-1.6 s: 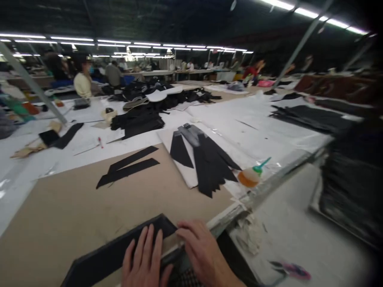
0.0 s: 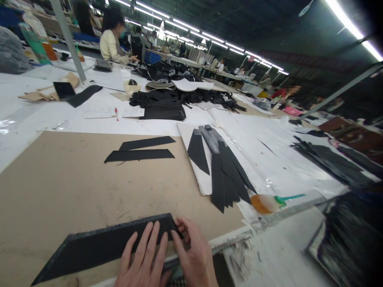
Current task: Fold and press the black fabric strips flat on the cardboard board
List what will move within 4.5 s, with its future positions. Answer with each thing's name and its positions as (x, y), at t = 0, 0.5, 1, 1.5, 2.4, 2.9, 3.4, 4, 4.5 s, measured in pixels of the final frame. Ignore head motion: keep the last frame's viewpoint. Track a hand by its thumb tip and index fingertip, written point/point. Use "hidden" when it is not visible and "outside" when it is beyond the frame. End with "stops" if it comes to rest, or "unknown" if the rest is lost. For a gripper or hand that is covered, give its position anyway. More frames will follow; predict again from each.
black trapezoid fabric strip: (108, 245) (106, 245) (107, 246) (107, 246) (107, 247) (107, 248) (111, 245) (123, 244) (126, 237)
left hand: (172, 263)/(167, 235) (172, 263)/(167, 235) (172, 264)/(167, 236) (171, 263)/(167, 236) (171, 265)/(168, 236) (172, 265)/(168, 236) (173, 268)/(168, 236) (70, 265)/(73, 254) (48, 257)/(46, 266)
right hand: (177, 232)/(178, 221) (178, 243)/(170, 229) (178, 230)/(175, 217) (171, 234)/(168, 217) (185, 246)/(177, 233) (175, 254)/(176, 225) (196, 252)/(186, 242) (124, 276)/(103, 274) (97, 274)/(79, 267)

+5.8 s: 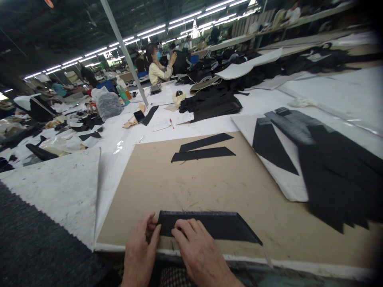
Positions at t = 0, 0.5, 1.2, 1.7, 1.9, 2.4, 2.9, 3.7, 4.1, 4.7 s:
left hand: (158, 225)/(153, 214) (159, 234)/(159, 221) (166, 235)/(164, 213) (154, 247)/(156, 228) (156, 252)/(161, 234) (157, 241)/(158, 223) (155, 248)/(152, 227) (152, 252)/(156, 236) (153, 238)/(157, 227) (165, 228)/(168, 216)
right hand: (182, 244)/(172, 234) (182, 244)/(172, 234) (182, 244)/(173, 235) (183, 243)/(172, 233) (183, 244)/(172, 235) (175, 248)/(166, 227) (174, 247)/(166, 227) (174, 247)/(166, 227) (173, 246)/(166, 226) (188, 244)/(184, 239)

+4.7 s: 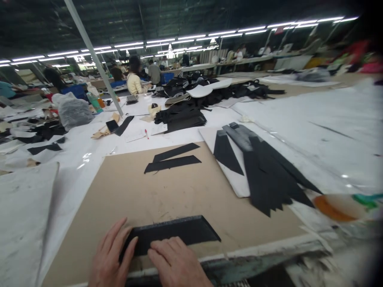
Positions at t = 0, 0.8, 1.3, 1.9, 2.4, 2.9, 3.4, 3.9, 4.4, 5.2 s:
black trapezoid fabric strip: (168, 235) (173, 235) (174, 233) (169, 236) (174, 236) (175, 238) (177, 235) (174, 233) (174, 236) (170, 235)
left hand: (132, 246)/(137, 231) (196, 221)/(196, 215) (198, 222)/(203, 221) (191, 227)/(199, 215) (175, 226)/(177, 227) (173, 231)/(176, 225) (174, 231)/(178, 225) (177, 222)/(180, 225) (172, 226)/(183, 224) (172, 233)/(182, 224)
right hand: (155, 257)/(152, 253) (220, 248)/(210, 230) (219, 246)/(210, 229) (204, 225)/(196, 214) (199, 219)/(199, 222) (200, 210)/(200, 215) (199, 223)/(196, 219) (199, 220)/(198, 220) (205, 223)/(194, 222) (213, 225)/(202, 223)

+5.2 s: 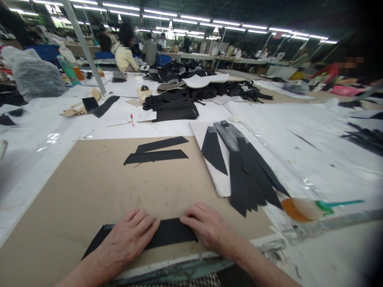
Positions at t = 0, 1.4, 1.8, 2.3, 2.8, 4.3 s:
black trapezoid fabric strip: (145, 235) (124, 240) (127, 240) (124, 238) (127, 240) (124, 243)
left hand: (148, 233)/(160, 222) (120, 229)/(131, 228) (119, 238)/(130, 228) (107, 232)/(118, 232) (96, 237)/(109, 216) (90, 252)/(105, 234)
right hand: (191, 224)/(181, 222) (163, 230)/(165, 227) (145, 236)/(135, 226) (142, 232)/(135, 228) (126, 237)/(120, 236) (118, 242)/(114, 233)

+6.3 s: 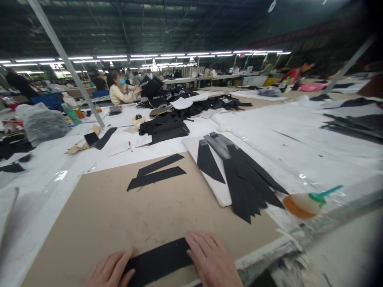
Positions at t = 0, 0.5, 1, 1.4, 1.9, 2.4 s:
black trapezoid fabric strip: (159, 262) (160, 268) (158, 205) (157, 175) (152, 183) (152, 183)
right hand: (194, 248)/(185, 238) (195, 254)/(186, 254) (181, 189)/(182, 184) (176, 170)/(176, 163) unknown

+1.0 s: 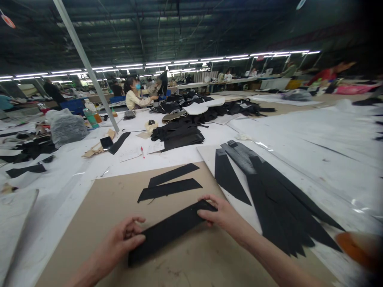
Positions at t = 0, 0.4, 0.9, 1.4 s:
black trapezoid fabric strip: (172, 228) (170, 188) (165, 198) (165, 198)
left hand: (144, 234)/(145, 222) (152, 186)/(150, 181) outside/(122, 282) unknown
right hand: (199, 210)/(198, 203) (191, 183)/(190, 175) unknown

